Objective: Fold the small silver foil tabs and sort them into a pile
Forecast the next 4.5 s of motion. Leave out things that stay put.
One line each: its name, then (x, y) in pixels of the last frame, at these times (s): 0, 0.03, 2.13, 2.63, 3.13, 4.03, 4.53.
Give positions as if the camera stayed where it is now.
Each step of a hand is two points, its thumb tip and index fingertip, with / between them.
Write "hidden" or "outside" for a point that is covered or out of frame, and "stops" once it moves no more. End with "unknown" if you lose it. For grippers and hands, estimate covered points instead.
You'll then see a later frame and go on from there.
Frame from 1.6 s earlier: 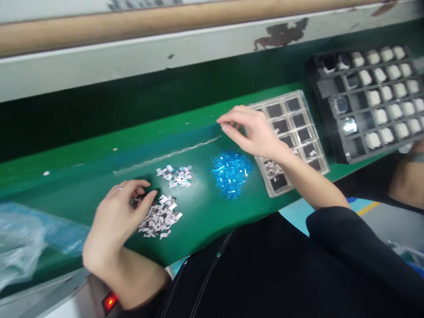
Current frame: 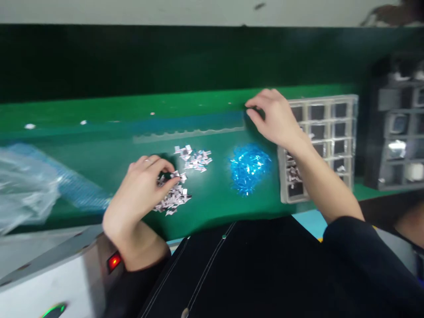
left hand: (179, 175)/(174, 175) (179, 175)/(174, 174) (367, 239)/(390, 249) (313, 183)/(319, 188) (240, 162)/(250, 156) (179, 158)/(179, 149) (176, 174)/(174, 171)

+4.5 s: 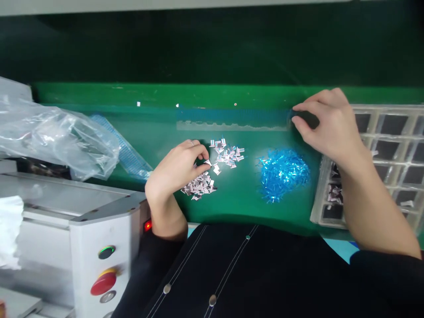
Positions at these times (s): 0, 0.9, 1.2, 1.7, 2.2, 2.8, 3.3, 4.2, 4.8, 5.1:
small silver foil tab: (208, 163) (221, 149) (232, 147) (239, 146) (255, 154) (256, 156) (257, 161) hidden hidden hidden
left hand: (206, 165)/(205, 162) (225, 152)/(220, 148) (233, 152)/(229, 149) (243, 151)/(234, 150) (255, 160)/(252, 163) (255, 161)/(253, 164) (254, 162)/(254, 162) (216, 169)/(211, 162) (216, 166)/(212, 169) (216, 166)/(213, 169)
right hand: (295, 117)/(289, 111) (297, 117)/(288, 111) (297, 118)/(288, 117) (289, 123)/(288, 126) (257, 154)/(259, 155) (259, 152)/(254, 147) (257, 158)/(250, 150) (290, 117)/(291, 112) (294, 116)/(290, 119) (294, 116)/(292, 118)

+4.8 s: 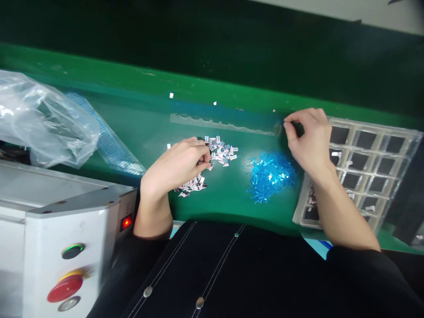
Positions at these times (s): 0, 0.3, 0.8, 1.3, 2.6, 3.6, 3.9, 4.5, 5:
small silver foil tab: hidden hidden (207, 158) (241, 153) (251, 156) (225, 150) hidden hidden hidden
small silver foil tab: hidden hidden hidden hidden hidden hidden hidden (199, 160) (202, 149)
left hand: (208, 164)/(204, 166) (208, 163)/(205, 167) (201, 159)/(204, 162) (242, 158)/(238, 157) (248, 160)/(250, 162) (223, 151)/(224, 154) (212, 153)/(213, 150) (199, 160)/(198, 159) (201, 149)/(202, 152)
right hand: (286, 123)/(283, 125) (287, 123)/(285, 124) (291, 121)/(287, 122) (272, 143)/(274, 142) (250, 159)/(250, 152) (283, 124)/(277, 114) (281, 125)/(281, 115) (283, 124)/(282, 115) (287, 122)/(280, 121)

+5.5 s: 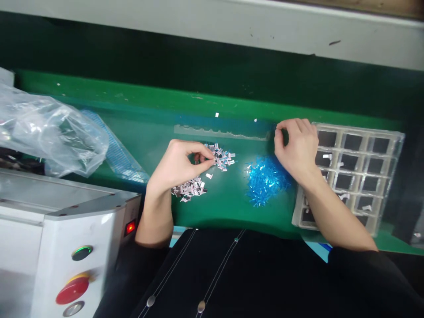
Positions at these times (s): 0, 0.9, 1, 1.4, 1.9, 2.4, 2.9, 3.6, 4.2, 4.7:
small silver foil tab: (215, 159) (240, 159) (242, 160) (242, 160) (241, 163) (239, 164) (222, 156) hidden hidden hidden
small silver foil tab: hidden hidden hidden hidden hidden hidden hidden hidden (220, 161) (238, 156)
left hand: (213, 160)/(214, 162) (244, 165)/(235, 163) (245, 166)/(237, 165) (245, 166)/(241, 167) (243, 167)/(241, 168) (240, 168)/(238, 162) (221, 157)/(223, 158) (210, 176)/(206, 177) (216, 163)/(220, 166) (239, 161)/(238, 162)
right hand: (280, 131)/(275, 130) (247, 157)/(249, 157) (244, 160)/(245, 159) (243, 159)/(243, 161) (244, 162)/(240, 154) (240, 164)/(246, 163) (278, 131)/(271, 122) (278, 129)/(272, 128) (279, 131)/(272, 131) (250, 155)/(249, 156)

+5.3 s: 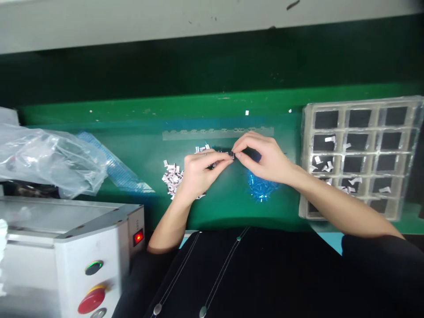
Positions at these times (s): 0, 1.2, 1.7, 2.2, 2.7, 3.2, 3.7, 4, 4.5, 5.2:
small silver foil tab: (233, 155) (225, 151) (226, 144) stops
small silver foil tab: hidden (192, 167) (194, 156) (204, 153) (216, 153) (225, 153) (231, 155) (232, 155) (231, 158) hidden
left hand: (232, 160)/(233, 161) (192, 171)/(189, 167) (189, 157)/(191, 161) (202, 154)/(203, 155) (214, 155)/(216, 157) (224, 158)/(226, 157) (228, 160)/(233, 161) (229, 161)/(234, 161) (230, 163)/(235, 163) (200, 174)/(195, 159)
right hand: (238, 154)/(237, 159) (236, 152)/(226, 152) (237, 152)/(225, 153) (265, 123)/(260, 114) (268, 120)/(262, 121) (239, 148)/(239, 148) (235, 153)/(234, 156) (236, 154)/(228, 149) (234, 159)/(229, 156) (261, 125)/(255, 113)

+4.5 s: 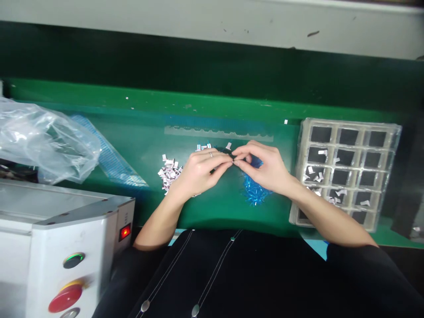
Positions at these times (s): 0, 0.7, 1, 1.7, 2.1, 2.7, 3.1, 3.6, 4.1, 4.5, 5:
small silver foil tab: hidden hidden hidden hidden (195, 159) (228, 151) (233, 153) (234, 156) (235, 158) (234, 161) (220, 157)
left hand: (232, 164)/(235, 164) (202, 171)/(199, 155) (209, 200)/(199, 177) (194, 159)/(192, 160) (195, 162)/(195, 164) (226, 156)/(229, 157) (229, 160)/(236, 161) (231, 161)/(238, 162) (231, 164)/(239, 165) (231, 164)/(236, 165) (216, 157)/(221, 156)
right hand: (236, 161)/(231, 157) (263, 131)/(258, 120) (263, 131)/(258, 120) (264, 130)/(260, 120) (270, 126)/(264, 127) (261, 131)/(258, 133) (240, 152)/(238, 154) (241, 153)/(236, 157) (238, 158)/(228, 150) (237, 159)/(229, 152) (264, 129)/(258, 120)

